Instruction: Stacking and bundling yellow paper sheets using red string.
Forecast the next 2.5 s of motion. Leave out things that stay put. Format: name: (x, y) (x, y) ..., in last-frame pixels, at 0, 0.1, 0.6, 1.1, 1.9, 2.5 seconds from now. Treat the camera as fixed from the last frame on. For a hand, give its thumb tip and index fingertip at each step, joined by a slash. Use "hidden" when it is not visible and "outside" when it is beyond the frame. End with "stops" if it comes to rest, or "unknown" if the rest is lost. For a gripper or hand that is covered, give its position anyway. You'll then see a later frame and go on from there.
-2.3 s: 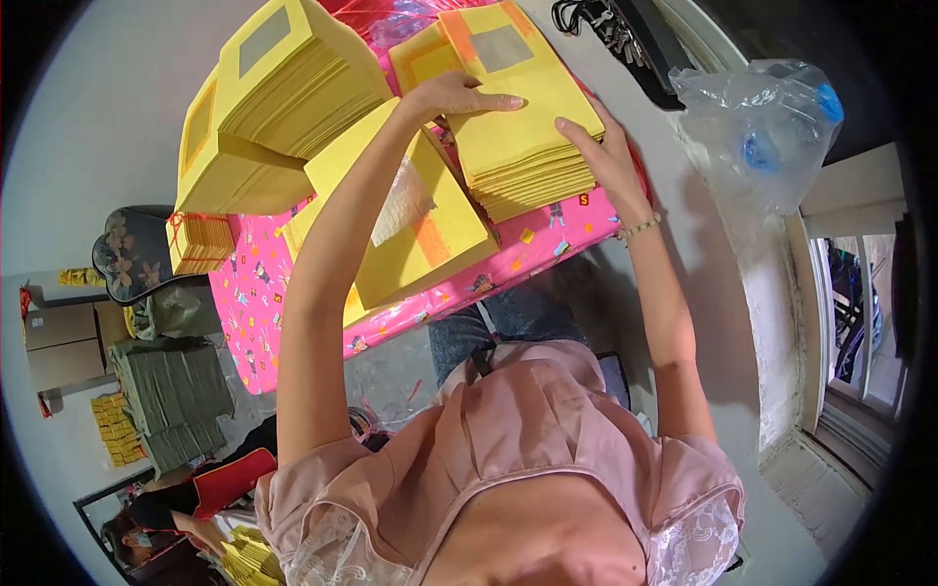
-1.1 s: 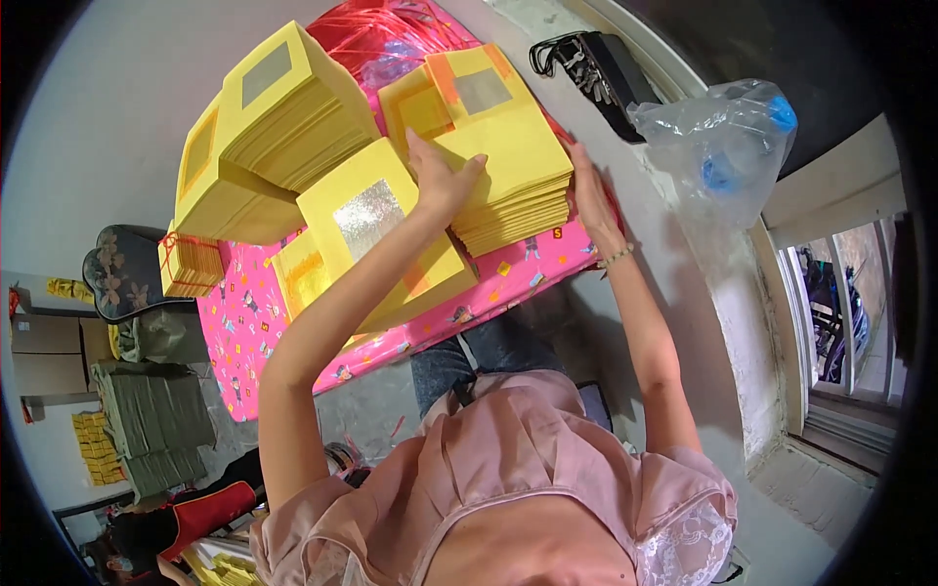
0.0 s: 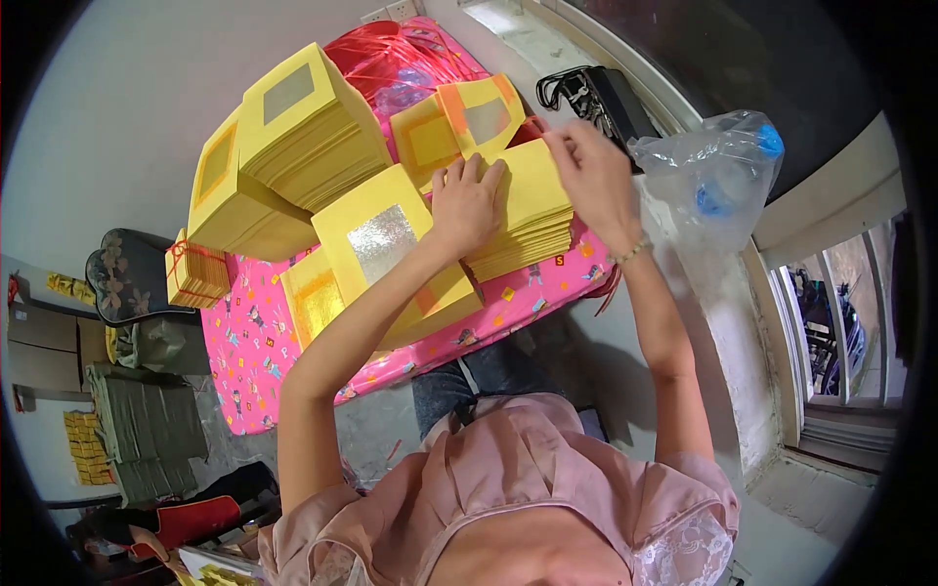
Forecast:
red tying string: (545, 135) (497, 155) (495, 188) (507, 207) (512, 211) (500, 212)
left hand: (493, 193)/(497, 161) (489, 193)/(494, 161) (507, 154)/(494, 153) (497, 144)/(491, 145) (494, 141)/(488, 139) (493, 148)/(490, 155)
right hand: (566, 136)/(573, 137) (514, 164)/(517, 162) (505, 201)/(508, 201) (522, 222)/(528, 213) (544, 252)/(528, 261) (533, 270)/(526, 278)

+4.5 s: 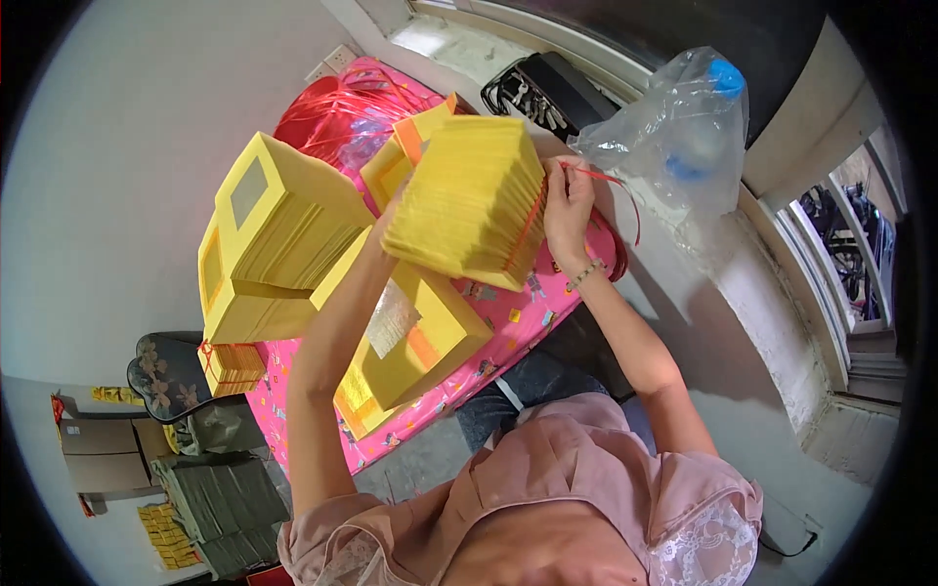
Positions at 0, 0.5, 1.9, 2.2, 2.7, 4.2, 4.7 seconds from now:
stack of folded yellow paper: (469, 201) (494, 198) (515, 234) stops
red tying string: (532, 212) (561, 142) (500, 174) (493, 168) (503, 175) (507, 187) (505, 197)
left hand: (435, 162)/(454, 159) (424, 156)/(437, 156) (494, 188)/(498, 178) (508, 184)/(512, 184) (507, 175)/(509, 174) (497, 194)/(498, 187) (485, 207)/(485, 203)
right hand: (546, 161)/(543, 163) (535, 145)/(529, 146) (515, 174)/(515, 169) (502, 172)/(504, 166) (521, 188)/(553, 187) (532, 157)/(537, 167) (546, 158)/(554, 166)

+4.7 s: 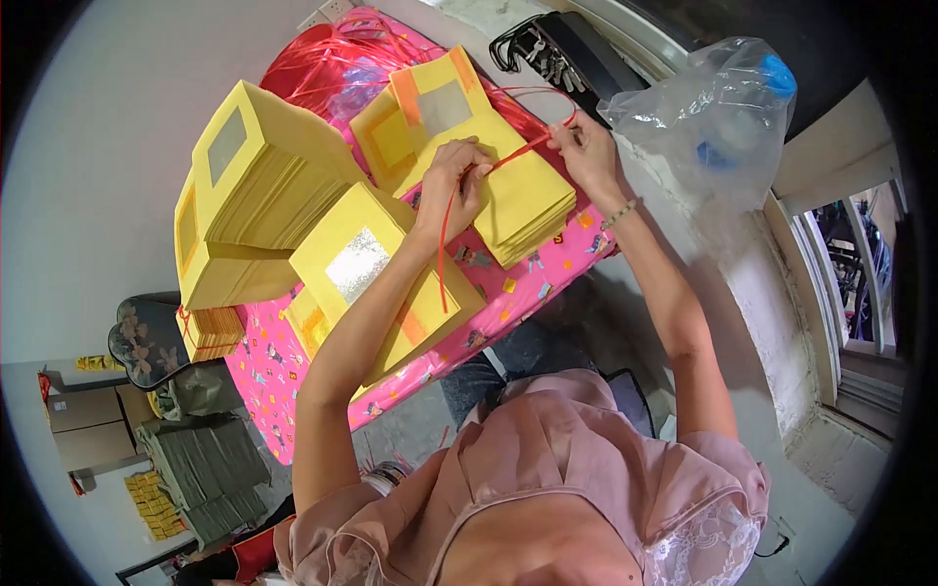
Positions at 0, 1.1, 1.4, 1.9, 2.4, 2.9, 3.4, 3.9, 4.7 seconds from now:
stack of folded yellow paper: (516, 198) (510, 199) (499, 189) (499, 192) (496, 196) (515, 196) (517, 195) (518, 185) (508, 181)
red tying string: (506, 160) (508, 168) (497, 165) (496, 169) (491, 173) (510, 187) (511, 189) (517, 178) (551, 148)
left hand: (483, 169)/(484, 164) (475, 143)/(471, 146) (453, 122)/(445, 130) (450, 134)/(452, 143) (454, 147)/(453, 156) (450, 150)/(462, 155) (453, 143)/(467, 147) (449, 150)/(459, 149) (483, 112)/(494, 117)
right hand: (552, 122)/(559, 131) (553, 241)/(549, 245) (548, 242)/(544, 245) (552, 240)/(551, 240) (565, 236)/(562, 239) (592, 212)/(591, 213) (609, 178)/(605, 178) (598, 190)/(598, 184) (563, 178)/(562, 171)

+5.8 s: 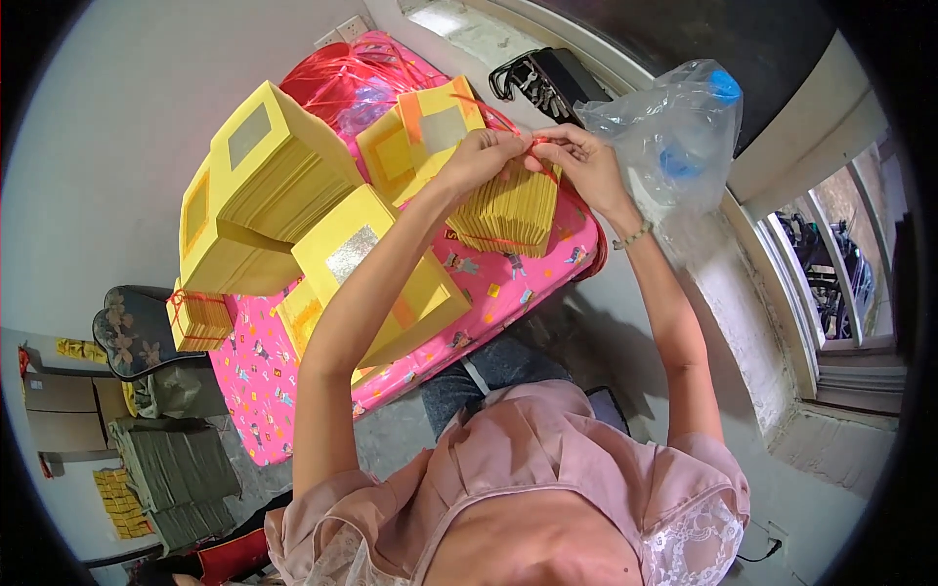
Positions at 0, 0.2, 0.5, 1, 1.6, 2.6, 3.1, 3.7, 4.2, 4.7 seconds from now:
red tying string: (532, 145) (531, 151) (518, 165) (521, 170) (523, 174) (527, 167) (523, 168) (524, 179) (519, 165) (511, 171)
left hand: (530, 140)/(537, 158) (526, 143)/(532, 158) (521, 166)/(526, 165) (510, 171)/(521, 153) (494, 166)/(500, 169) (528, 168)/(522, 169) (520, 169)/(519, 168) (512, 178)/(523, 165) (504, 172)/(510, 164) (487, 178)/(489, 173)
right hand: (543, 146)/(534, 140) (543, 146)/(539, 145) (536, 182)/(537, 174) (529, 154)/(522, 155) (558, 175)/(566, 172) (533, 154)/(539, 147) (531, 192)/(538, 185) (535, 164)/(521, 155) (536, 161)/(538, 154) (552, 161)/(560, 157)

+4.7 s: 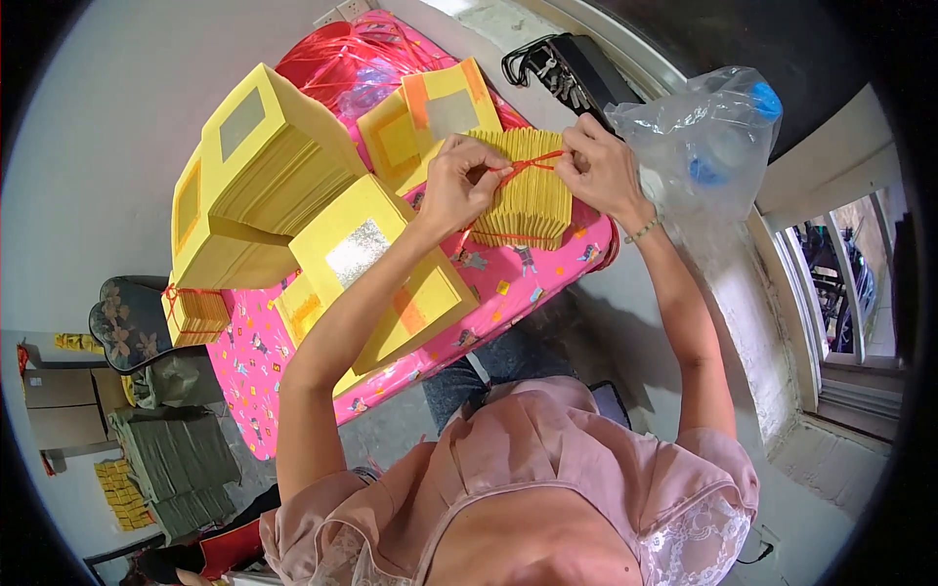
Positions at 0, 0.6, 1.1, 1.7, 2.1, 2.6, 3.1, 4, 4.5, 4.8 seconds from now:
stack of folded yellow paper: (522, 188) (524, 190) (513, 203) (520, 194) (523, 191) (473, 150) (293, 277) (269, 409) (235, 393) (215, 367)
red tying string: (525, 164) (533, 175) (511, 197) (528, 180) (530, 177) (433, 125) (294, 252) (251, 415) (217, 397) (202, 363)
left hand: (499, 171)/(501, 165) (503, 172)/(480, 151) (498, 173)/(474, 153) (504, 176)/(462, 153) (466, 160)/(500, 172) (377, 166)/(430, 155) (252, 316)/(284, 282) (271, 466)/(292, 437) (241, 406)/(249, 411) (215, 371)/(220, 367)
right hand: (569, 155)/(578, 151) (551, 170)/(562, 132) (498, 153)/(494, 113) (561, 158)/(559, 122) (581, 198)/(568, 173) (565, 150)/(568, 87) (331, 277)/(320, 166) (304, 375)/(280, 363) (385, 268)/(359, 256) (420, 256)/(392, 243)

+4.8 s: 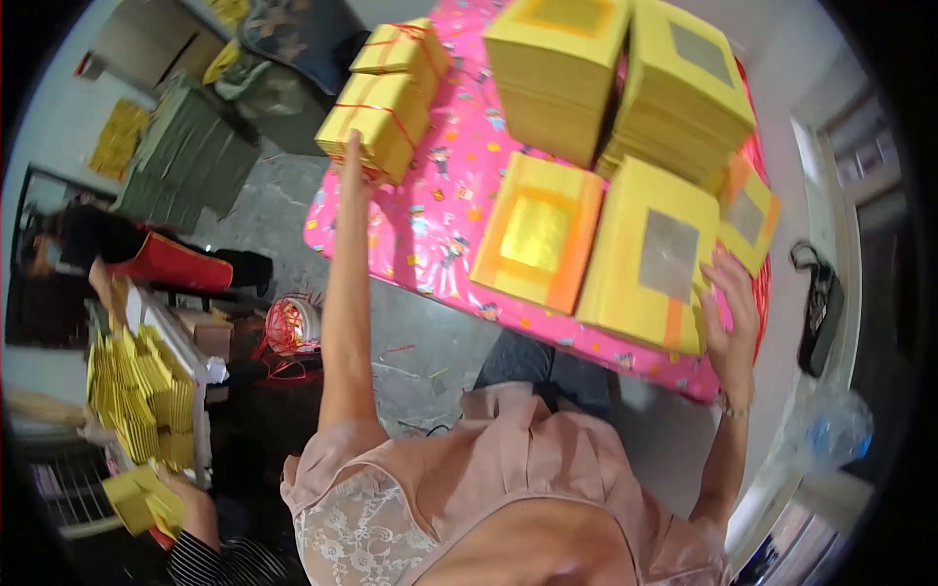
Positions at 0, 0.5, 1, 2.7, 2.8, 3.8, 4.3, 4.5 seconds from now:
stack of folded yellow paper: (374, 125) (408, 119) stops
red tying string: (369, 108) (411, 105) stops
left hand: (366, 127)/(364, 128) (398, 134)/(367, 124) (627, 343)/(594, 243) (630, 337)/(638, 282) (630, 337)/(639, 284) (633, 329)/(637, 296) stops
right hand: (713, 299)/(711, 271) (692, 348)/(705, 310) (676, 366)/(712, 311) (699, 184)/(691, 176) (698, 184)/(691, 176) (687, 353)/(699, 328) stops

